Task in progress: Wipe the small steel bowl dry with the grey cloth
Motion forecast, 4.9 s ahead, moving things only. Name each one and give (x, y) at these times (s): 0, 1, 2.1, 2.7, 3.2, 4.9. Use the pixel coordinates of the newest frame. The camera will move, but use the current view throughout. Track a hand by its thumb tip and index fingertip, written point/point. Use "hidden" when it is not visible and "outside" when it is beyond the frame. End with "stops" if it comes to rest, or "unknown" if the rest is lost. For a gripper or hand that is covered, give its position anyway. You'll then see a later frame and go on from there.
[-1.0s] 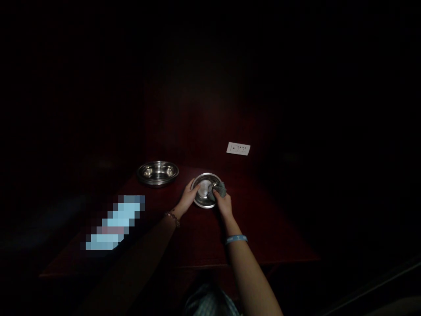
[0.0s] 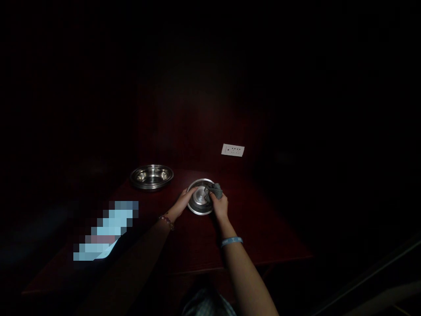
grey cloth: (214, 190) (219, 191) (206, 189) (203, 192) (204, 190) (205, 201)
right hand: (211, 192)/(210, 192) (219, 187)/(228, 185) (204, 202)/(201, 190) (201, 202)/(199, 193) (206, 201)/(198, 189) (213, 191)/(214, 184)

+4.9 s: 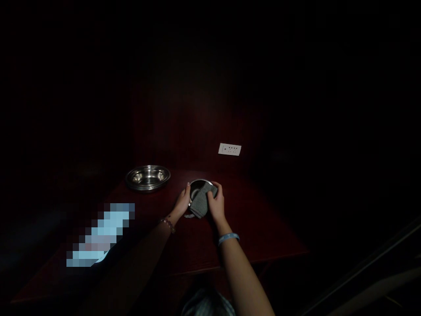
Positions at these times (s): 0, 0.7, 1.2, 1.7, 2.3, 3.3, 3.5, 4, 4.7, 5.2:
grey cloth: (202, 200) (200, 199) (200, 193) (200, 190) (199, 197) (200, 190) (198, 191) (198, 195) (198, 197) (198, 202)
right hand: (210, 191)/(211, 183) (205, 194)/(201, 194) (201, 196)/(199, 194) (191, 203)/(188, 193) (202, 192)/(200, 200) (191, 201)/(189, 192) (192, 199)/(190, 195) (192, 202)/(191, 200) (192, 200)/(191, 190) (192, 201)/(191, 194)

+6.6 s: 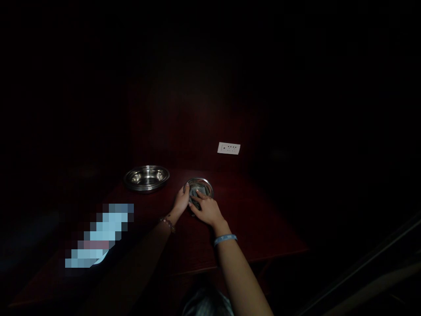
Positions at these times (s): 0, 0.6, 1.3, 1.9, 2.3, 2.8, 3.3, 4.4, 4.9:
grey cloth: (197, 195) (195, 203) (198, 198) (197, 198) (197, 200) (201, 196) (209, 195) (206, 197) (211, 202)
left hand: (188, 182)/(193, 185) (187, 182)/(192, 185) (187, 183)/(193, 184) (188, 182)/(192, 184) (192, 188)/(191, 185) (192, 188)/(191, 184) (193, 189)/(192, 184) (189, 187)/(187, 184) (187, 192)/(182, 184)
right hand: (190, 204)/(189, 197) (190, 207)/(187, 196) (201, 192)/(199, 189) (194, 197)/(193, 190) (194, 203)/(194, 195) (213, 186)/(209, 188) (230, 185)/(218, 186) (219, 189)/(221, 189) unknown

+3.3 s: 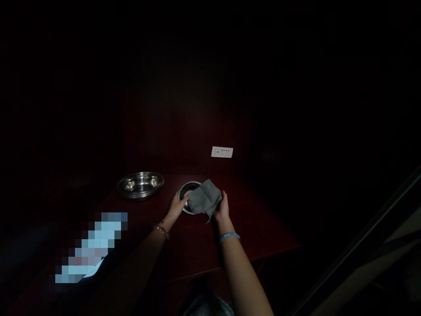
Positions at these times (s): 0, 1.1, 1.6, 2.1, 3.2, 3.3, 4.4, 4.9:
small steel bowl: (192, 197) (191, 196) (190, 195) (189, 194) (193, 188) stops
grey cloth: (205, 198) (202, 201) (207, 205) (214, 210) (196, 218) (196, 218) (194, 214) (196, 208)
left hand: (189, 193)/(187, 188) (185, 192)/(183, 188) (183, 196)/(178, 188) (185, 192)/(178, 186) unknown
right hand: (225, 187)/(213, 189) (215, 192)/(216, 192) unknown

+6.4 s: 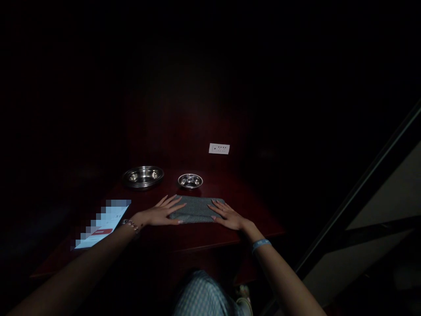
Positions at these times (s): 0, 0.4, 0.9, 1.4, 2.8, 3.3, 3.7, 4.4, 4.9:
grey cloth: (197, 209) (199, 209) (200, 210) (201, 210) (203, 215) (202, 215) (203, 215) (203, 216) (201, 212)
left hand: (179, 221)/(186, 204) (179, 212)/(184, 206) (179, 202)/(185, 200) (180, 218)/(189, 213) (177, 220)/(184, 216) (174, 219)/(185, 214) (179, 228)/(186, 223) (178, 208)/(181, 206) (183, 196)/(179, 202)
right hand: (213, 218)/(208, 206) (217, 215)/(213, 211) (222, 201)/(218, 199) (228, 216)/(221, 213) (229, 233)/(222, 224) (229, 232)/(222, 221) (229, 232)/(222, 223) (236, 215)/(232, 213) (228, 203)/(227, 207)

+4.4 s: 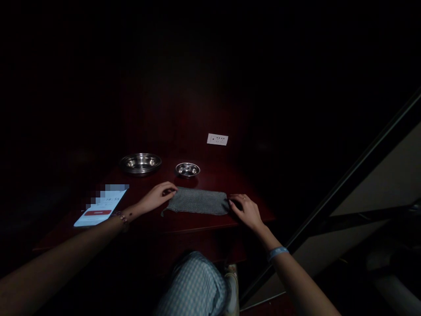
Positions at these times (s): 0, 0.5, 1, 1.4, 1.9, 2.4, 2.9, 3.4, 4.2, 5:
grey cloth: (199, 201) (197, 197) (194, 198) (194, 198) (195, 199) (196, 198) (194, 197) (197, 197) (190, 199) (198, 199)
left hand: (175, 192)/(178, 192) (181, 183)/(176, 188) (176, 182)/(173, 186) (180, 187)/(180, 178) (190, 198)/(193, 188) (192, 199)/(190, 186) (191, 200)/(192, 188) (183, 199)/(177, 184) (208, 221)/(210, 207) (191, 205)/(191, 193)
right hand: (230, 202)/(227, 199) (224, 190)/(223, 195) (221, 194)/(220, 195) (219, 193)/(220, 184) (192, 195)/(194, 187) (207, 193)/(212, 182) (201, 192)/(202, 185) (217, 191)/(224, 185) (198, 196)/(194, 187) (216, 192)/(216, 186)

